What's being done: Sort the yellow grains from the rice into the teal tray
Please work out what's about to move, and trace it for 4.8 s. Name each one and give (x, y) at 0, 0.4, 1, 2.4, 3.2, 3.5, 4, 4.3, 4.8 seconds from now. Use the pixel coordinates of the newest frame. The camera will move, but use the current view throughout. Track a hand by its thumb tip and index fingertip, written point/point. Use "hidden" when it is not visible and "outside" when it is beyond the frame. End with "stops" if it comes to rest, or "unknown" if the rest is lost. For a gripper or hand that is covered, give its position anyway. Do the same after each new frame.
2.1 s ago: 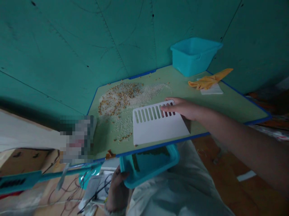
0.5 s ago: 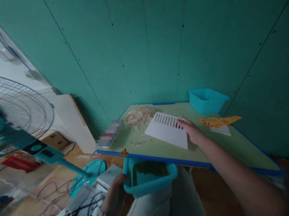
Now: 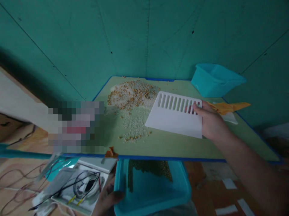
white slotted plastic scraper: (176, 115) (171, 104) (177, 116) (162, 109) (155, 115) (153, 118) (150, 123) (150, 127) (148, 130)
shallow teal tray: (152, 186) (153, 183) (152, 184) (132, 186) (140, 181) stops
small cluster of yellow grains: (131, 139) (131, 139) (131, 139) (131, 139) (135, 139) (135, 143) (132, 150) (132, 155) hidden
left hand: (125, 193)/(126, 181) (129, 187)/(132, 169) (128, 184)/(130, 163) (108, 190)/(117, 171) (117, 182)/(121, 162) (113, 185)/(119, 162) (116, 183)/(121, 164) (116, 183)/(122, 166) (116, 183)/(121, 166)
right hand: (191, 105)/(191, 102) (185, 96)/(186, 92) (186, 104)/(184, 101) (176, 103)/(173, 97) (167, 107)/(164, 101) (165, 109)/(162, 103) (164, 113)/(160, 107) (162, 116)/(158, 110) (162, 118)/(159, 114)

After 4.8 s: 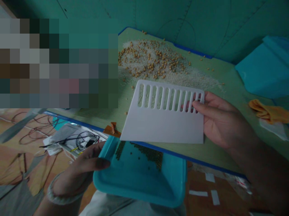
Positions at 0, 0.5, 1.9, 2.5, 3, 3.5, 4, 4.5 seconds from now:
white slotted plastic scraper: (165, 113) (177, 102) (175, 114) (173, 107) (168, 115) (174, 118) (163, 121) (186, 92)
shallow teal tray: (141, 172) (142, 173) (146, 175) (126, 163) (129, 164) (141, 170) (152, 165) (153, 167)
left hand: (110, 166)/(120, 148) (111, 170)/(121, 148) (113, 166)/(124, 148) (96, 161)/(108, 145) (98, 160)/(112, 144) (114, 166)/(126, 151) (122, 168)/(133, 155) (123, 165)/(132, 153)
right hand: (192, 102)/(191, 95) (201, 94)/(200, 86) (200, 100)/(200, 93) (198, 95)/(199, 86) (194, 102)/(194, 92) (203, 109)/(206, 105) (186, 116)/(190, 118) (204, 85)/(210, 91)

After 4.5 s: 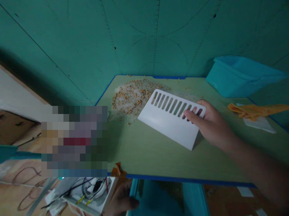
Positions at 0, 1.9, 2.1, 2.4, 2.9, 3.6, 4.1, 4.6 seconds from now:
white slotted plastic scraper: (173, 118) (167, 117) (157, 134) (162, 130) (159, 134) (146, 172) (129, 187) (144, 183)
shallow teal tray: (168, 200) (147, 203) (131, 207) (120, 210) (105, 200) (103, 214) outside outside
left hand: (138, 206)/(143, 189) (120, 202)/(118, 192) (99, 215)/(100, 197) outside/(83, 203) outside/(66, 199) outside/(79, 200) outside/(73, 200) outside/(70, 207)
right hand: (183, 111)/(190, 113) (184, 106)/(185, 103) (173, 121)/(172, 117) (179, 118)/(177, 112) (178, 126)/(175, 116) (176, 179)/(178, 192) (162, 194)/(156, 213) (180, 195)/(187, 199)

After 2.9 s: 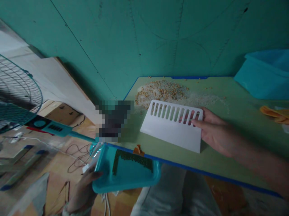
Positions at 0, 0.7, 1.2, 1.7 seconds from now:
white slotted plastic scraper: (173, 125) (160, 148) (146, 159) (157, 155)
shallow teal tray: (127, 169) (127, 175) (121, 176) (120, 178)
left hand: (105, 171)/(105, 160) (107, 176)/(113, 162) (101, 176)/(108, 161) (99, 181)/(107, 165)
right hand: (190, 119)/(189, 111) (183, 156)/(183, 161) (171, 168)/(165, 177) (184, 164)/(189, 166)

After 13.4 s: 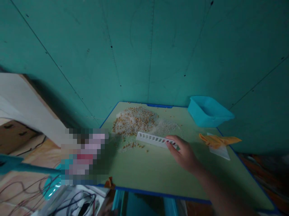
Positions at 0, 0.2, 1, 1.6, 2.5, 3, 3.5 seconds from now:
white slotted plastic scraper: (157, 141) (156, 142) (159, 143) (156, 150) (146, 169) (162, 125) (163, 129)
shallow teal tray: hidden (146, 215) outside (144, 215) outside outside outside
right hand: (168, 143)/(163, 140) (167, 145)/(163, 142) (170, 146)/(166, 141) (167, 149)/(165, 144) (159, 156)/(158, 157) (171, 132)/(173, 125) (175, 129)/(175, 123)

